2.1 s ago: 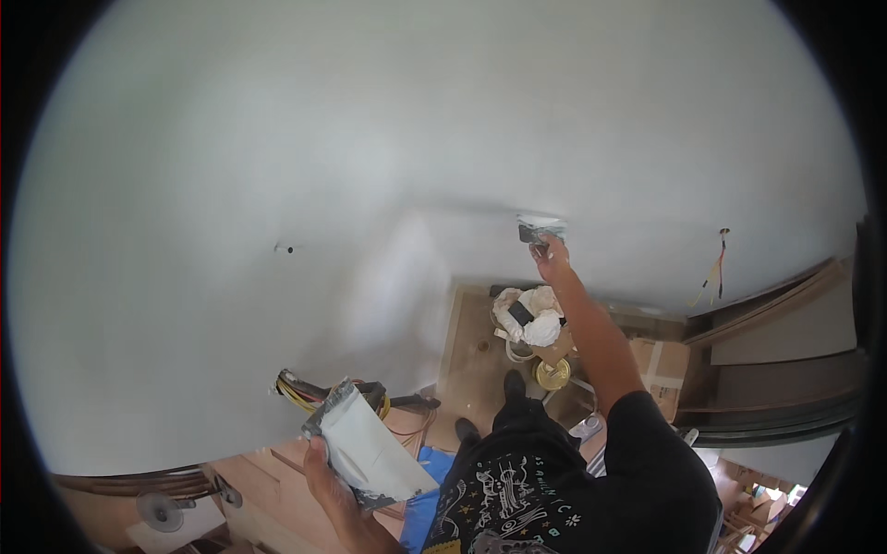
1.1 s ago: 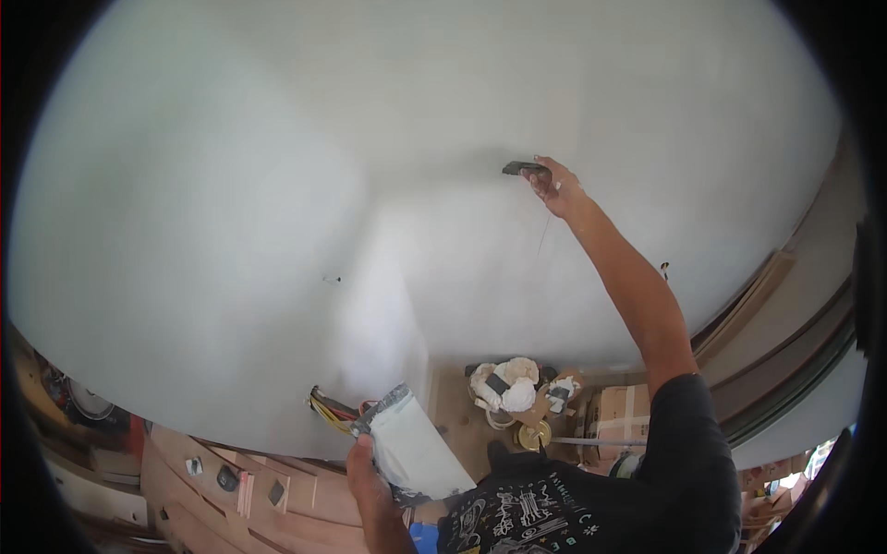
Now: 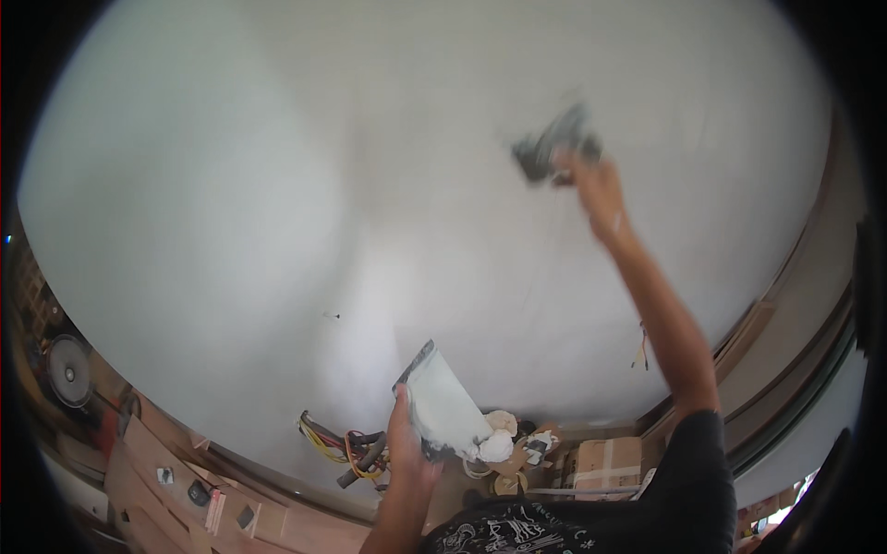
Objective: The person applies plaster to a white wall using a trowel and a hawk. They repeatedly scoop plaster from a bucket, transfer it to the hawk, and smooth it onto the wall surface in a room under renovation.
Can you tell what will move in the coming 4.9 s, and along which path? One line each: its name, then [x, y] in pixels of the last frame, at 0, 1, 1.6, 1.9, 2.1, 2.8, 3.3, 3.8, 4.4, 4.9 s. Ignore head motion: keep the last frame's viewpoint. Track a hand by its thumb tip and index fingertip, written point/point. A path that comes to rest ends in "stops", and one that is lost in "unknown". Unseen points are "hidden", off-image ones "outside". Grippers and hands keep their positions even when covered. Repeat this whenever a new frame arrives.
metal plastering scraper blade: [552, 143] [484, 356] [489, 300] [504, 240] [515, 193] [603, 61] [562, 286] [510, 352] [535, 272] [570, 160]
plaster-covered hawk plate: [442, 402] [354, 515] [367, 510] [368, 500] [379, 482] [399, 452] [394, 466] [381, 486] [402, 479] [414, 458]
left hand: [401, 389]/[426, 379] [304, 500]/[312, 485] [305, 498]/[328, 480] [311, 487]/[337, 471] [323, 467]/[347, 441] [361, 436]/[382, 418] [345, 443]/[368, 425] [334, 466]/[357, 459] [351, 465]/[374, 446] [364, 440]/[382, 421]
right hand: [557, 155]/[554, 157] [486, 360]/[488, 357] [500, 295]/[497, 297] [517, 232]/[513, 235] [531, 184]/[525, 190] [625, 58]/[604, 62] [569, 297]/[569, 290] [513, 354]/[513, 353] [551, 268]/[546, 271] [593, 157]/[579, 163]

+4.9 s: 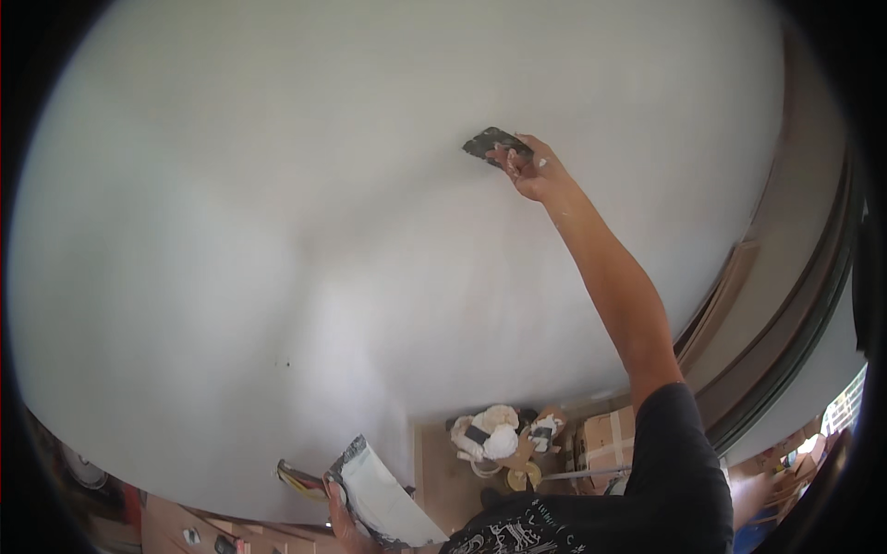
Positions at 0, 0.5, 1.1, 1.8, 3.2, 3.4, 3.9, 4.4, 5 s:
metal plastering scraper blade: [496, 147] [542, 40] [561, 438] [621, 490] [677, 542] [694, 527] [702, 506] [662, 515] [674, 506]
plaster-covered hawk plate: [383, 496] [398, 476] [487, 470] outside outside outside outside outside outside
wooden-handled scooping spatula: hidden hidden hidden hidden hidden hidden [644, 504] [644, 504] [659, 495]
left hand: [329, 487]/[347, 464] [342, 469]/[367, 447] [450, 464]/[475, 452] outside/[426, 548] [497, 546]/[513, 543] [528, 550]/[540, 545] outside/[561, 546] outside outside
right hand: [521, 137]/[508, 147] [571, 41]/[555, 49] [559, 446]/[550, 434] [625, 504]/[632, 505] [672, 547]/[679, 538] [686, 536]/[700, 527] [708, 512]/[711, 501] [656, 492]/[656, 489] [659, 492]/[656, 485]

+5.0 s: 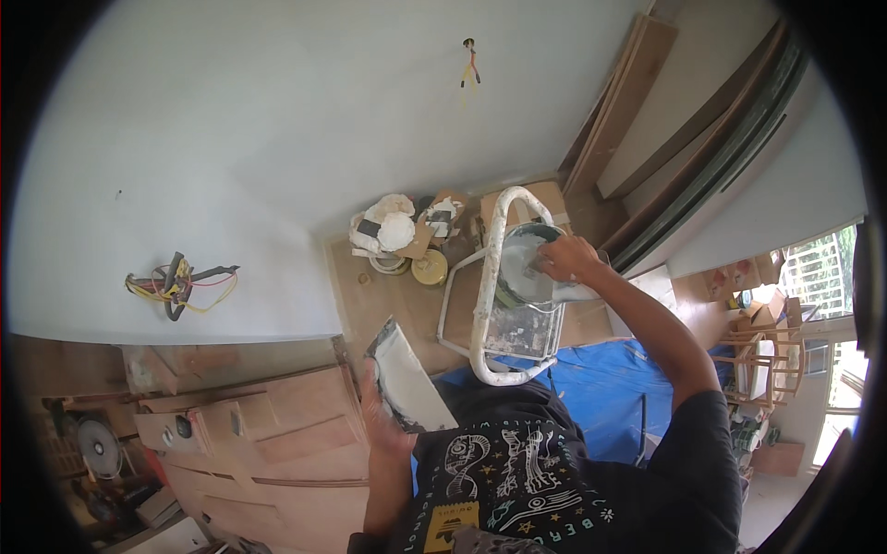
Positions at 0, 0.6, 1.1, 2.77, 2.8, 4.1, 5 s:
metal plastering scraper blade: [574, 289] [565, 293] [632, 281] [663, 323] [662, 322] [411, 358] [259, 436]
plaster-covered hawk plate: [407, 379] [421, 371] [482, 322] [565, 278] [565, 280] [318, 351] [265, 413]
wooden-handled scooping spatula: [538, 265] [531, 269] [560, 257] [592, 277] [593, 275] hidden hidden
left hand: [369, 364]/[392, 345] [377, 350]/[404, 335] [452, 320]/[462, 306] [528, 277]/[547, 265] [527, 277]/[547, 266] [286, 388]/[314, 329] [235, 409]/[257, 382]
right hand: [547, 266]/[543, 256] [533, 270]/[538, 268] [592, 239]/[598, 235] [623, 263]/[633, 254] [622, 262]/[632, 253] [430, 371]/[455, 318] [308, 450]/[256, 453]

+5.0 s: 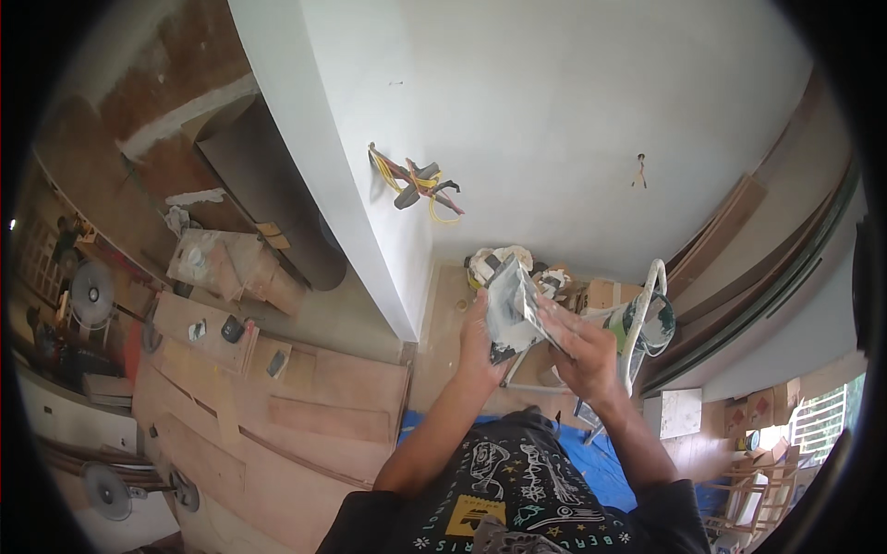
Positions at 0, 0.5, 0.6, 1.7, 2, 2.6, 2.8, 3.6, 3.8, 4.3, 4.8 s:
metal plastering scraper blade: [534, 307] [537, 297] [546, 292] [584, 214] [581, 231] [563, 229] [577, 187] [575, 150] [589, 160] [571, 181] [576, 158]
plaster-covered hawk plate: [507, 307] [477, 314] [471, 310] [515, 191] [510, 187] [507, 196] [521, 176] [534, 151] [521, 143] [508, 174] [514, 174]
left hand: [483, 291]/[511, 282] [453, 270]/[472, 268] [451, 267]/[469, 262] [493, 168]/[507, 172] [491, 164]/[503, 169] [489, 171]/[503, 180] [503, 152]/[513, 163] [518, 129]/[527, 139] [505, 123]/[511, 133] [490, 154]/[494, 164] [494, 153]/[499, 163]
right hand: [562, 338]/[543, 313] [565, 327]/[531, 315] [566, 323]/[534, 310] [588, 228]/[588, 219] [585, 236]/[585, 232] [568, 232]/[565, 235] [574, 197]/[579, 186] [585, 159]/[573, 153] [587, 168]/[584, 162] [573, 183]/[574, 185] [577, 156]/[578, 159]

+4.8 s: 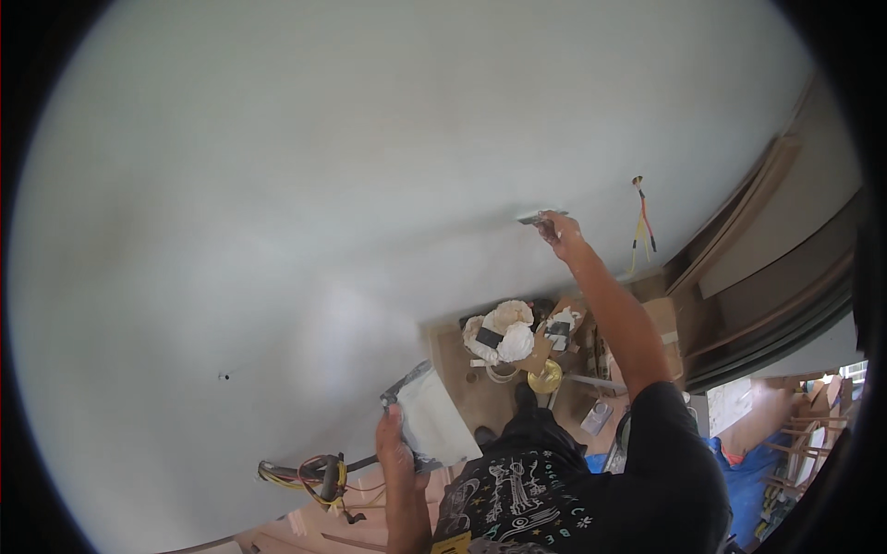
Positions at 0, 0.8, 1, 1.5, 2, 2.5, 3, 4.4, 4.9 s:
metal plastering scraper blade: [541, 216] [534, 89] [533, 55] outside [524, 44] [508, 378] [466, 426] [509, 218] [490, 137]
plaster-covered hawk plate: [432, 418] [438, 417] [440, 415] [437, 418] [437, 414] [440, 402] [422, 415] [431, 429] [438, 432]
left hand: [391, 408]/[409, 395] [391, 401]/[417, 384] [393, 401]/[419, 384] [392, 403]/[421, 382] [401, 398]/[430, 378] [393, 382]/[426, 362] [395, 391]/[427, 385] [391, 421]/[411, 412] [396, 418]/[419, 407]
right hand: [542, 213]/[544, 215] [554, 71]/[556, 79] [552, 30]/[554, 42] outside [542, 62]/[536, 50] [531, 397]/[488, 387] [504, 438]/[460, 441] [513, 218]/[516, 217] [502, 122]/[508, 125]

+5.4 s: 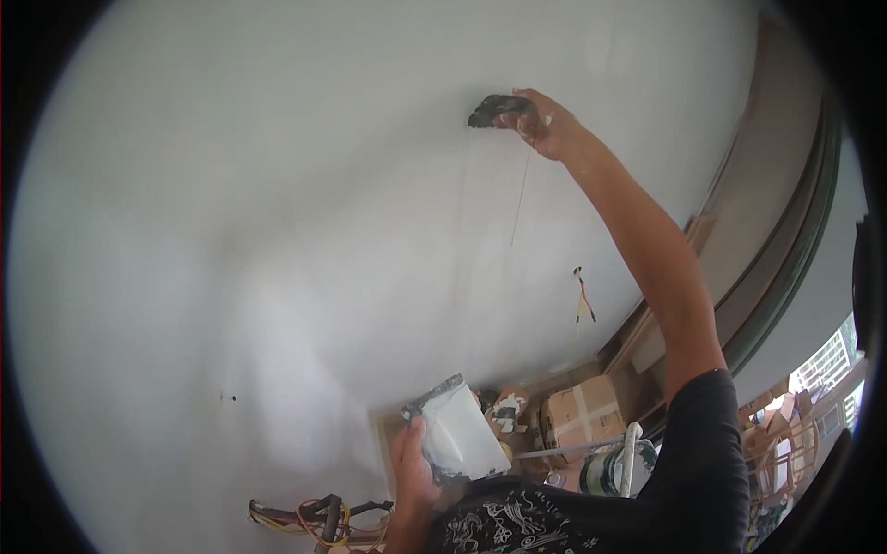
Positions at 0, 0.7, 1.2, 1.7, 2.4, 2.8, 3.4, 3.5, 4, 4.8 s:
metal plastering scraper blade: [499, 112] [505, 276] [537, 369] [514, 420] [483, 338] [460, 341] [462, 293] [466, 279] [464, 191] [522, 64]
plaster-covered hawk plate: [457, 432] [456, 402] [464, 408] [464, 418] [436, 464] [423, 475] [434, 460] [435, 457] [446, 447] [447, 438]
left hand: [415, 419]/[436, 410] [420, 393]/[442, 379] [424, 395]/[443, 379] [445, 396]/[461, 391] [393, 459]/[406, 452] [380, 470]/[392, 466] [390, 456]/[404, 451] [390, 453]/[406, 447] [400, 442]/[420, 433] [400, 430]/[420, 411]
right hand: [517, 91]/[512, 106] [530, 306]/[528, 288] [546, 392]/[526, 372] [536, 421]/[512, 425] [491, 347]/[488, 341] [461, 345]/[463, 342] [468, 290]/[468, 292] [472, 274]/[472, 277] [481, 175]/[479, 184] [535, 71]/[529, 72]

